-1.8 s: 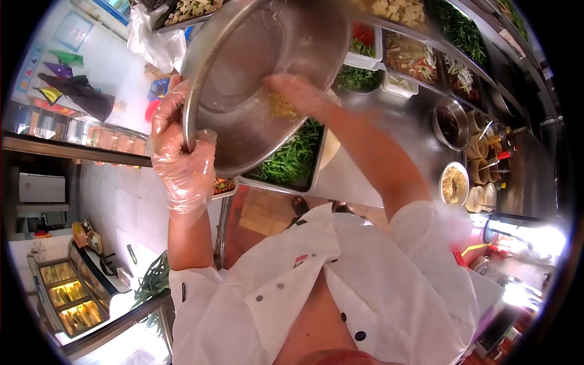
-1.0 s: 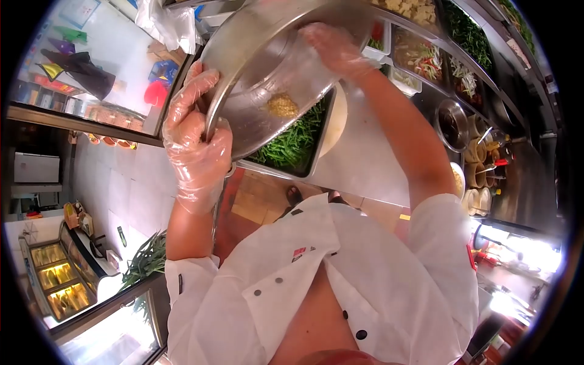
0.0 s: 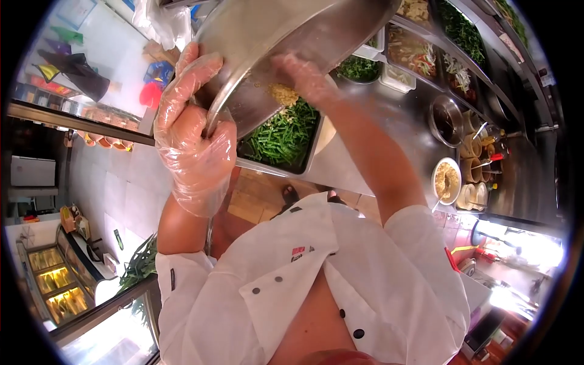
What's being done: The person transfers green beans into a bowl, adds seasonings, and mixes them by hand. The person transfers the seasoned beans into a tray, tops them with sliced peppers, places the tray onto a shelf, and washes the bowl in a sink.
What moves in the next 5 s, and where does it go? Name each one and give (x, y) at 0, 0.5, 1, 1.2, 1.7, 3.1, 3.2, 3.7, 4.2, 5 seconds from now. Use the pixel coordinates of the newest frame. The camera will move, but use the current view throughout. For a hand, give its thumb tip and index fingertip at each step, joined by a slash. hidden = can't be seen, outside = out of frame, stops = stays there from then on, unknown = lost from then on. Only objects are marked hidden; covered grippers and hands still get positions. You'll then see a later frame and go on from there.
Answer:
large stainless steel mixing bowl: (278, 44) (255, 38) (238, 47) (233, 58) (253, 64) (287, 52) (286, 50) (267, 62) (227, 55) (172, 99)
clump of minced garlic: (284, 93) (255, 74) (268, 99) (277, 119) stops
left hand: (212, 113)/(204, 127) (189, 102)/(196, 86) (178, 111)/(176, 90) (172, 124)/(165, 97) (189, 136)/(185, 117) (227, 122)/(231, 95) (229, 118)/(233, 93) (208, 129)/(205, 111) (186, 122)/(169, 92) (153, 163)/(127, 149)
right hand: (286, 59)/(278, 57) (293, 21)/(283, 12) (255, 68)/(243, 78) (278, 40)/(264, 39) (255, 89)/(245, 101) (283, 82)/(268, 83) (277, 93)/(262, 100) (336, 44)/(339, 45) (263, 100)/(266, 104) (287, 104)/(292, 100)

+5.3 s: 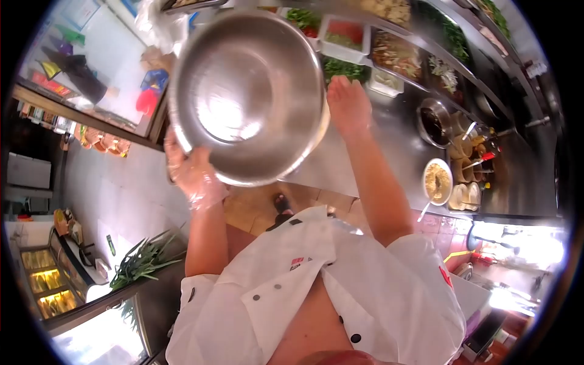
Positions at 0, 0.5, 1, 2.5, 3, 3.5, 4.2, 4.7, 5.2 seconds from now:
large stainless steel mixing bowl: (246, 96) (368, 153) stops
left hand: (210, 144)/(184, 121) (343, 156)/(338, 152) (234, 122)/(265, 109) (281, 114)/(283, 98) (271, 104)/(273, 93) (234, 97)/(235, 95) (303, 49)/(304, 35) (359, 39)/(357, 29) (345, 24)/(343, 18)
right hand: (354, 82)/(341, 82) (418, 161)/(406, 160) (402, 157)/(391, 155) (353, 148)/(348, 148) (349, 149)/(343, 149) (336, 135)/(332, 138) (354, 166)/(374, 156) (357, 170)/(375, 154) (358, 167)/(376, 151)

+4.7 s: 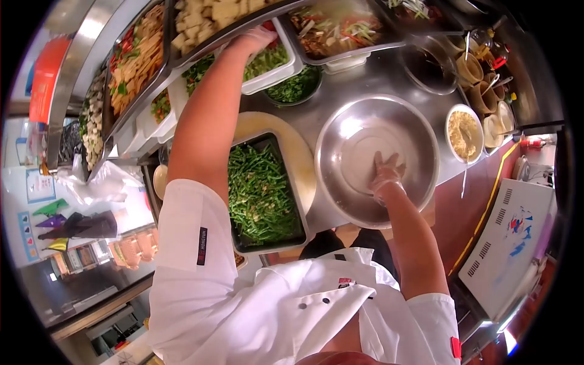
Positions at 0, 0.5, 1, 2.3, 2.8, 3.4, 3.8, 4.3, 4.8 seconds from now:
rectangular metal tray of green beans: (260, 193) (260, 193) (260, 193) (260, 193) (260, 193) (260, 193) (260, 195) (297, 197) (498, 98)
bunch of red pepper strips: hidden hidden (216, 92) (244, 195) (249, 196) stops
left hand: (274, 34)/(263, 22) (245, 29)/(239, 24) (206, 99)/(202, 97) (232, 203)/(231, 194) (232, 215)/(229, 208) (225, 238)/(222, 229) (239, 245)/(238, 248) (267, 266)/(264, 273) (470, 160)/(463, 166)
right hand: (372, 184)/(382, 151) (371, 184)/(381, 150) (370, 186)/(379, 149) (249, 219)/(254, 198) (249, 200)/(260, 200) (293, 204)/(303, 196) (301, 232)/(314, 231) (362, 253)/(369, 243) (538, 162)/(532, 161)

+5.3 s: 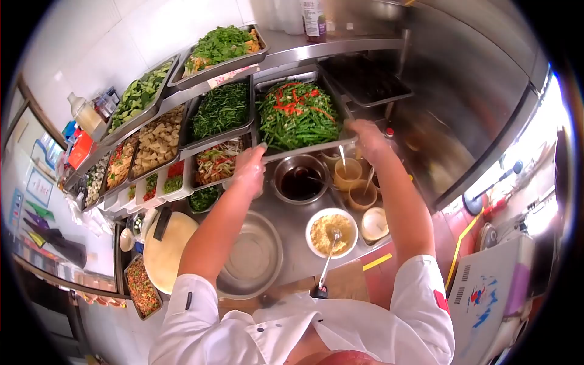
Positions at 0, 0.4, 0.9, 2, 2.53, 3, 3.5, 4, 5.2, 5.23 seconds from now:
large stainless steel mixing bowl: (243, 255) (243, 255) (241, 253) (374, 354) outside hidden hidden hidden hidden hidden
rectangular metal tray of green beans: (299, 111) (294, 91) (290, 88) (290, 88) hidden hidden hidden hidden hidden hidden
left hand: (265, 146)/(263, 155) (268, 119)/(272, 126) (227, 271)/(210, 261) outside outside unknown
right hand: (352, 122)/(349, 125) (342, 150)/(340, 158) (345, 254)/(343, 261) outside unknown

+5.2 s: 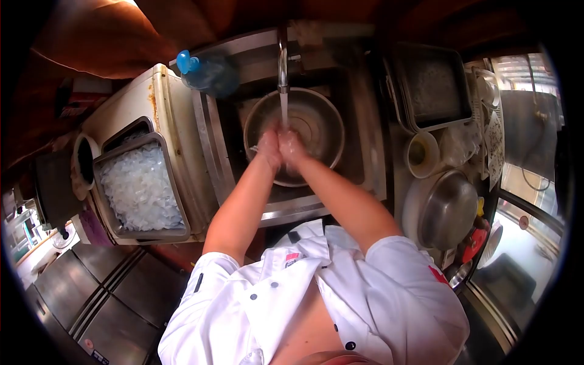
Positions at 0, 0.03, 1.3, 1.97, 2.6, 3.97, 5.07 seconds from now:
large stainless steel mixing bowl: (295, 135) (295, 135) (287, 134) (293, 132) (294, 136) (305, 202) (219, 304)
left hand: (279, 119)/(290, 124) (277, 118)/(289, 123) (259, 162)/(264, 163) (258, 156)/(255, 155) (255, 148)/(249, 149) (253, 245)/(252, 261) (216, 320)/(207, 314)
right hand: (276, 129)/(275, 130) (275, 133)/(276, 132) (281, 135)/(282, 134) (321, 120)/(317, 124) (301, 56)/(297, 58) (349, 170)/(348, 165) (347, 196)/(348, 193)

